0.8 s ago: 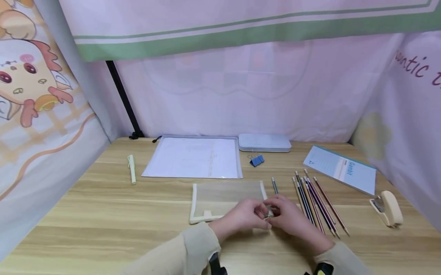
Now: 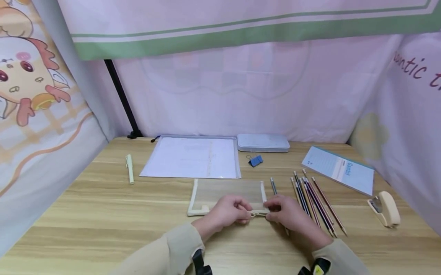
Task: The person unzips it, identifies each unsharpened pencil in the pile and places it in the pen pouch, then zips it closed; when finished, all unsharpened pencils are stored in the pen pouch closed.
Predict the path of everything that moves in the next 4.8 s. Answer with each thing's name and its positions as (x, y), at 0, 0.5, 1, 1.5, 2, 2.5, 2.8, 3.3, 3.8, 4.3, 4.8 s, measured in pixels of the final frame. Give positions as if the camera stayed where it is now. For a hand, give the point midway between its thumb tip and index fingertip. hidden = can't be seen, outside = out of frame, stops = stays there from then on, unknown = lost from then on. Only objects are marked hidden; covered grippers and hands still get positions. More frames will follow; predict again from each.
left hand: (248, 213) (221, 210) (189, 212) (175, 214) (192, 196) (230, 199) (231, 208) (230, 209) (224, 206) (219, 197) (221, 193)
right hand: (261, 210) (262, 210) (263, 210) (264, 210) (263, 210) (263, 210) (263, 210) (262, 207) (283, 196) (316, 198) (314, 199)

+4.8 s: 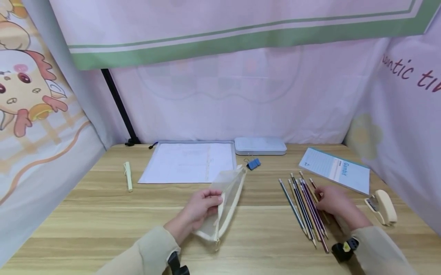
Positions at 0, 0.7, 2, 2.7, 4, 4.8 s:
unsharpened pink-red pencil: (316, 217) (316, 217) (316, 217) (316, 217) (310, 205) (244, 193)
left hand: (220, 196) (231, 195) (232, 186) (227, 183) (228, 186) (235, 189)
right hand: (312, 199) (264, 189) (272, 192) (306, 206) (303, 193) (239, 190)

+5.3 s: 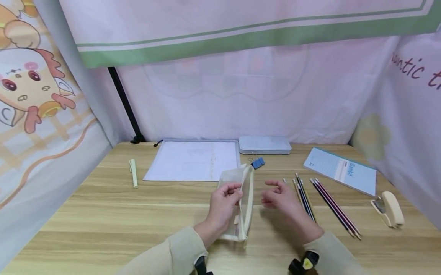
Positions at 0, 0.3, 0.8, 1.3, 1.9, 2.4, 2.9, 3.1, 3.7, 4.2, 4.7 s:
unsharpened natural wood pencil: (311, 209) (312, 210) (315, 211) (317, 211) (276, 193) (249, 194) (246, 199) (245, 199) hidden hidden hidden
left hand: (239, 188) (235, 187) (232, 185) (232, 185) (229, 180) (235, 183) (240, 186) (240, 186) (234, 186) stops
right hand: (261, 187) (294, 190) (310, 205) (311, 204) (274, 187) (246, 189) (238, 201) (241, 200) (295, 193) (304, 201) (303, 200)

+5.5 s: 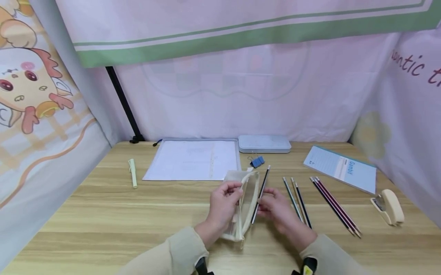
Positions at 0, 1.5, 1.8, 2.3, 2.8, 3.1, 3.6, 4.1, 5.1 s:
unsharpened black striped pencil: (260, 195) hidden (246, 199) (246, 200) (247, 200) (247, 200) (246, 200) (246, 199) (250, 200)
unsharpened natural wood pencil: (300, 207) (300, 207) (300, 207) (301, 207) (305, 208) (306, 210) (315, 207) (314, 206) (258, 197)
sharpened dark blue pencil: (306, 214) (306, 214) (306, 214) (306, 214) (310, 215) (312, 216) (321, 213) (326, 212) (326, 212)
right hand: (258, 195) (301, 199) (299, 202) (298, 203) (299, 205) (301, 206) (309, 200) (307, 200) (257, 194)

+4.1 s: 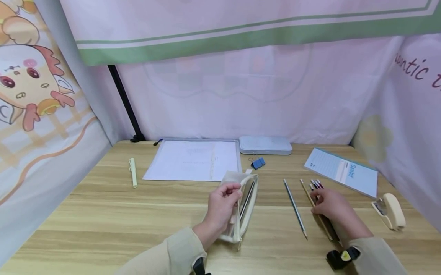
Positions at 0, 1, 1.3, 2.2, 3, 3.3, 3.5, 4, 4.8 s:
translucent mesh zipper pen pouch: (238, 207) (241, 208) (241, 207) (243, 201) (248, 194) (247, 190) (245, 187) (246, 188) (252, 190)
unsharpened natural wood pencil: (315, 209) (259, 198) (255, 202) hidden hidden hidden hidden hidden hidden
left hand: (238, 189) (242, 190) (242, 188) (237, 181) (245, 177) (244, 194) (242, 208) (242, 214) (237, 214)
right hand: (308, 202) (257, 195) (250, 202) (258, 204) (250, 223) (251, 216) (248, 212) (244, 206) (261, 197)

